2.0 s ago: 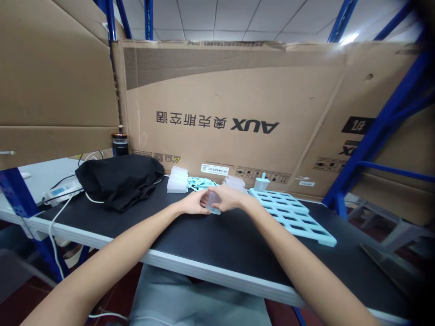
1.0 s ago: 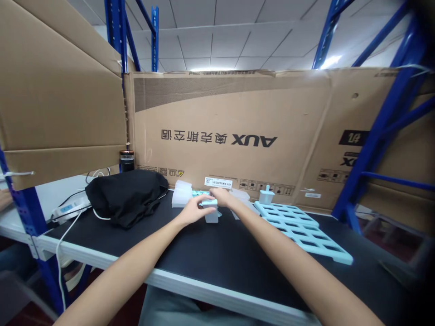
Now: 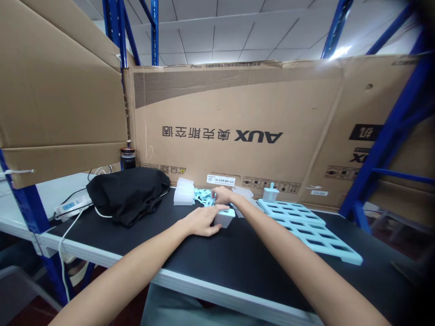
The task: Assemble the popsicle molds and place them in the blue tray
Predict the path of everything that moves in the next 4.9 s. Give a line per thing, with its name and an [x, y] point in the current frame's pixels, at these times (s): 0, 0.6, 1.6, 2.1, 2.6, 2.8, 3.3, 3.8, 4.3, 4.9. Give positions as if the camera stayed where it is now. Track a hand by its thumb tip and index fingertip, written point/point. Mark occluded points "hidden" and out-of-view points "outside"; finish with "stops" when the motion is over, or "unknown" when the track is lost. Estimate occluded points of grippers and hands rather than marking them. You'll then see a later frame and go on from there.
translucent popsicle mold cup: [225, 219] [227, 227] [222, 214] [220, 212] [220, 212] [218, 207] [220, 202] [220, 202] [227, 196] [241, 185]
light blue mold lid: [228, 212] [233, 223] [224, 206] [220, 202] [219, 202] [217, 197] [219, 195] [220, 194] [228, 190] [246, 177]
light blue popsicle stick: hidden [219, 197] [213, 183] [225, 188] [220, 192] [217, 190] [222, 189] [224, 189] [232, 185] [252, 172]
left hand: [220, 227]/[229, 208] [221, 233]/[236, 221] [219, 225]/[225, 204] [219, 221]/[220, 200] [219, 219]/[218, 197] [218, 214]/[216, 198] [217, 211]/[215, 203] [219, 213]/[219, 201] [218, 211]/[220, 199] [218, 210]/[222, 199]
right hand: [218, 204]/[213, 199] [224, 208]/[219, 203] [218, 191]/[215, 187] [225, 193]/[226, 189] [221, 198]/[221, 195] [220, 199]/[218, 194] [213, 204]/[218, 189] [215, 204]/[219, 191] [218, 199]/[224, 185] [234, 188]/[242, 173]

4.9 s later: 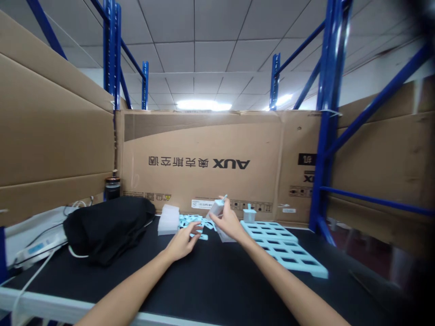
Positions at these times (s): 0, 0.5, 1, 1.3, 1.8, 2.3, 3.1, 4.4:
translucent popsicle mold cup: [217, 209] [267, 212] [262, 215] [259, 218] stops
light blue mold lid: [220, 202] [268, 207] [262, 209] [260, 211] stops
light blue popsicle stick: [224, 197] [270, 202] [265, 205] [263, 207] [263, 208] [262, 208] stops
translucent popsicle mold cup: hidden [232, 237] [232, 237] [232, 237] [232, 237] [232, 237] [231, 235] [207, 239]
light blue mold lid: [203, 237] [203, 237] [203, 237] [203, 237] [203, 237] [203, 237] [206, 248] [204, 250]
left hand: [200, 235]/[204, 224] [200, 245]/[205, 245] [200, 245]/[204, 247] [200, 245]/[204, 247] [199, 246]/[204, 247] [195, 241]/[197, 240] [203, 250]/[204, 247] [203, 255]/[201, 247]
right hand: [213, 212]/[219, 197] [262, 215]/[272, 204] [259, 218]/[268, 206] [257, 221]/[266, 209] [257, 221]/[266, 209] [249, 209]/[250, 204] [239, 241]/[229, 230] [212, 239]/[206, 227]

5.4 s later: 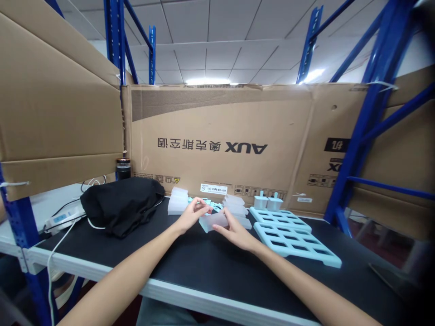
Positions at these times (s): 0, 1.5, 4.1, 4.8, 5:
translucent popsicle mold cup: [215, 221] [207, 222] [290, 203] stops
light blue mold lid: [209, 207] [208, 213] [293, 197] stops
light blue popsicle stick: hidden [216, 195] [296, 193] stops
left hand: [208, 207]/[205, 205] [210, 224]/[211, 216] [213, 231]/[213, 227] stops
right hand: [216, 222]/[219, 217] [214, 200]/[213, 199] [288, 199]/[299, 197] [283, 204]/[297, 197] [284, 204]/[296, 196]

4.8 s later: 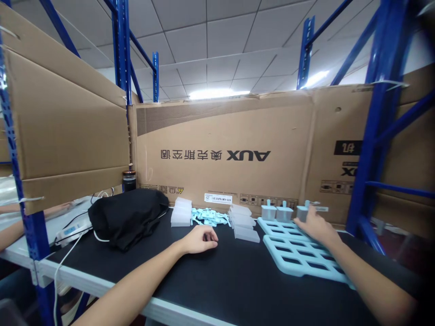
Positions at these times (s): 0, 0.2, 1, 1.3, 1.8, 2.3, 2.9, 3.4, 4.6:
light blue popsicle stick: [307, 203] [306, 204] [303, 209] [298, 207] stops
translucent popsicle mold cup: [247, 235] [247, 235] [247, 235] [247, 235] [236, 237] [217, 230] [214, 233] [206, 224] [217, 237]
light blue mold lid: hidden hidden hidden hidden [215, 242] [215, 244] [213, 243] [198, 214] [218, 226]
light blue popsicle stick: hidden hidden hidden hidden hidden hidden hidden [220, 223] [218, 199]
left hand: [217, 246]/[217, 243] [217, 246]/[217, 244] [214, 246]/[216, 245] [215, 237]/[213, 231] [214, 249]/[220, 241] [212, 251]/[213, 230] [213, 250]/[210, 238] [205, 214]/[200, 206] [218, 245]/[218, 222]
right hand: [295, 215]/[310, 207] [295, 215]/[309, 205] [292, 219]/[309, 208] [261, 220]/[258, 218] [241, 246]/[234, 233] [218, 233]/[214, 224] [213, 237]/[211, 229] [225, 226]/[218, 222] [221, 200]/[217, 201]

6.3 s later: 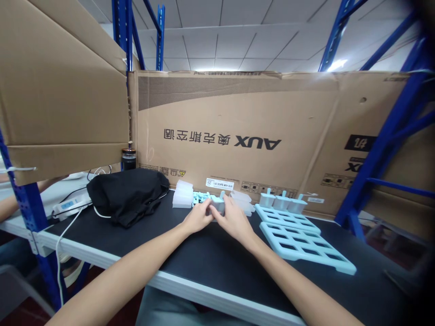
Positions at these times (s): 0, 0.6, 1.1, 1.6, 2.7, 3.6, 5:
translucent popsicle mold cup: [218, 207] [264, 189] [267, 202] [268, 205] [272, 206] stops
light blue mold lid: [217, 200] [267, 181] [269, 196] [269, 198] [273, 199] stops
light blue popsicle stick: [222, 194] [273, 176] [274, 192] stops
translucent popsicle mold cup: hidden [241, 210] [241, 210] [241, 210] [240, 208] [218, 214] [208, 214]
light blue mold lid: hidden hidden hidden hidden [221, 219] [207, 216] [210, 205]
left hand: [217, 213]/[214, 211] [220, 221]/[218, 215] [218, 224]/[216, 224] [218, 225]/[216, 225] [218, 222]/[217, 220] [213, 227]/[211, 213] [214, 212]/[208, 202]
right hand: [213, 207]/[219, 196] [257, 187]/[269, 179] [264, 203]/[276, 193] [262, 208]/[278, 199] [244, 202]/[245, 198] [217, 216]/[216, 207] [210, 200]/[211, 197]

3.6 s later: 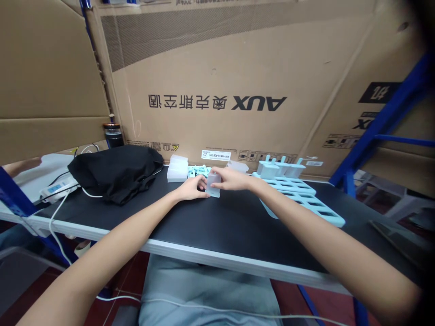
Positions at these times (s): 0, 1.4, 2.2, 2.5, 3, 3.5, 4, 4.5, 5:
translucent popsicle mold cup: [213, 185] [203, 186] [210, 188] [211, 188] [211, 180] [299, 163] [289, 174] stops
light blue mold lid: [203, 187] [205, 176] [213, 177] [212, 177] [211, 173] [302, 156] [291, 166] stops
light blue popsicle stick: hidden [205, 167] [211, 154] [214, 164] [216, 167] [310, 150] [299, 161] stops
left hand: [210, 198]/[207, 185] [209, 183]/[203, 173] [214, 193]/[208, 183] [214, 193]/[210, 181] [208, 187]/[207, 181] [212, 183]/[210, 185] [213, 185]/[210, 188] [212, 186]/[210, 190] [211, 188]/[210, 191]
right hand: [213, 186]/[211, 178] [206, 172]/[207, 169] [211, 156]/[211, 156] [214, 170]/[217, 170] [203, 181]/[212, 170] [290, 158]/[309, 149] [282, 170]/[294, 165] [287, 166]/[289, 167] [283, 166]/[289, 167]

